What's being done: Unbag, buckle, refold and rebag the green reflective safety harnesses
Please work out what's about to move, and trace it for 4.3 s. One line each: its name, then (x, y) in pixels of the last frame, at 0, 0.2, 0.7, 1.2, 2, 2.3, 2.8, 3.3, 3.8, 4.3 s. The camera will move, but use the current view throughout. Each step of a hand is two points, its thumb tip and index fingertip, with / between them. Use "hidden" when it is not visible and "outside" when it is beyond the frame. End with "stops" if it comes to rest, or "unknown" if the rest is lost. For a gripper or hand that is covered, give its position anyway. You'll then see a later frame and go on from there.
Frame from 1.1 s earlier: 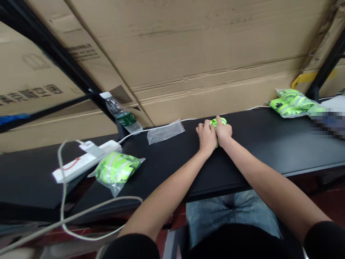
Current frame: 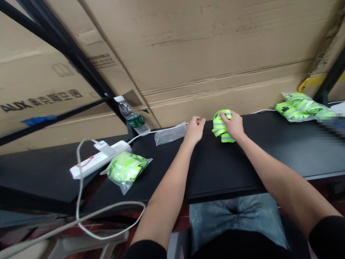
green reflective safety harness: (224, 127) (224, 127) (235, 132) (236, 134) (243, 146) (243, 145) (244, 144) (241, 143) (236, 142) (234, 140)
clear plastic bag: (171, 134) (172, 134) (197, 143) (207, 140) (211, 143) (214, 146) (215, 140) (217, 140) (214, 141) (213, 141)
left hand: (205, 119)/(202, 118) (194, 137)/(181, 122) (206, 150)/(202, 135) (220, 151)/(218, 123) (224, 154)/(227, 129) (230, 161)/(234, 140) (230, 152)/(233, 132) (240, 156)/(237, 129) (236, 144)/(230, 124) (236, 144)/(231, 132)
right hand: (220, 113)/(221, 117) (219, 115)/(220, 119) (225, 122)/(227, 127) (223, 123)/(227, 129) (225, 143)/(230, 144) (226, 143)/(230, 142) (225, 139)/(234, 141) (227, 136)/(234, 138) (226, 127)/(229, 122) (231, 127)/(235, 137)

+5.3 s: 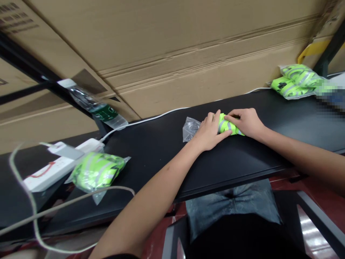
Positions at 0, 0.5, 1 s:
right hand: (226, 116)/(226, 120) (223, 130)/(220, 117) (225, 116)/(225, 121)

